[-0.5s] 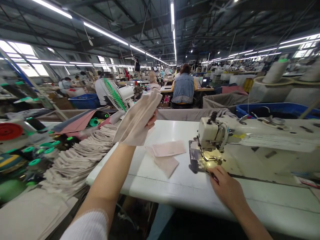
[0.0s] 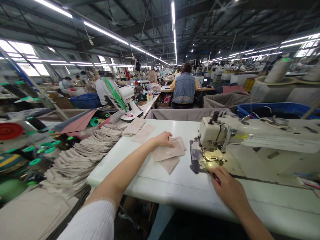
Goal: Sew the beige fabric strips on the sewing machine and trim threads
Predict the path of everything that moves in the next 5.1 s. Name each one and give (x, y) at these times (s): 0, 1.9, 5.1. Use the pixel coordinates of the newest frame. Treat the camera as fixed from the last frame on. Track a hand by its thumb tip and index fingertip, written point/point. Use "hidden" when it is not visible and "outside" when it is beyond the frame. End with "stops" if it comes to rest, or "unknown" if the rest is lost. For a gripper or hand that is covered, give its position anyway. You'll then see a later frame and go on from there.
bundle of folded beige fabric pieces: (143, 133) hidden (151, 138)
right hand: (215, 175)/(209, 171) (178, 143)/(177, 148) (204, 175)/(203, 173)

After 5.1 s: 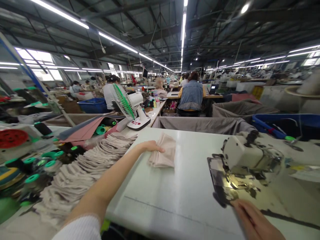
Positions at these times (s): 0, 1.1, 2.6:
purple thread snips: (249, 217) outside hidden
bundle of folded beige fabric pieces: (163, 152) (205, 189) (195, 190)
left hand: (164, 151)/(161, 147) (189, 193)/(189, 186) (182, 188)/(183, 182)
right hand: (236, 209)/(231, 204) (226, 233)/(227, 227) outside/(206, 188)

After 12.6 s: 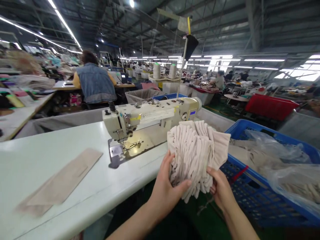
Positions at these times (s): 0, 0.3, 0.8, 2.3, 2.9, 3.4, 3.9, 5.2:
stack of beige fabric strips: (184, 160) (182, 155) (180, 157) (176, 168) (179, 155) (180, 159) (167, 165) (174, 167)
stack of beige fabric strips: (209, 150) (203, 147) (201, 152) (206, 150) (201, 150) (202, 152) (222, 145) (201, 130)
left hand: (188, 180)/(176, 155) (186, 188)/(183, 159) (186, 165)/(177, 150) (170, 154)/(173, 151) (184, 164)/(178, 154) (182, 169)/(180, 162) (157, 150)/(160, 151) (163, 152)/(166, 152)
right hand: (205, 167)/(206, 174) (203, 166)/(205, 177) (200, 166)/(200, 162) (208, 158)/(204, 153) (192, 165)/(199, 157) (196, 167)/(197, 159) (218, 149)/(216, 145) unknown

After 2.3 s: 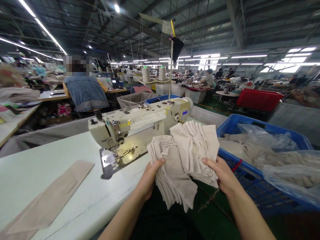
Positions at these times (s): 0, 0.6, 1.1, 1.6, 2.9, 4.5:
stack of beige fabric strips: (171, 172) (175, 158) (178, 160) (163, 168) (169, 170) (163, 141)
stack of beige fabric strips: (198, 150) (192, 151) (192, 153) (213, 144) (194, 131) (194, 131)
left hand: (164, 158)/(167, 154) (178, 167)/(172, 157) (177, 172)/(175, 165) (151, 156)/(155, 155) (157, 157)/(160, 156) (153, 152)/(164, 143)
right hand: (201, 157)/(198, 153) (187, 166)/(194, 157) (191, 168)/(192, 159) (211, 148)/(210, 143) unknown

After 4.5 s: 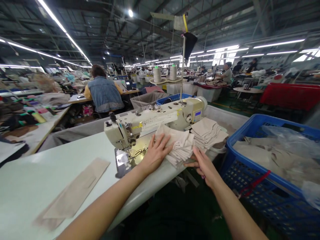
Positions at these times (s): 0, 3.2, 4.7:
purple thread snips: hidden (185, 166) (160, 174)
beige fabric strip: (78, 189) (163, 184) (142, 182)
beige fabric strip: (49, 223) (69, 198) (47, 200)
stack of beige fabric strips: (175, 145) (164, 147) (164, 147)
left hand: (164, 155)/(175, 146) (97, 187)/(101, 173) (111, 169)/(115, 174)
right hand: (193, 149)/(191, 153) (171, 169)/(175, 167) (152, 169)/(156, 174)

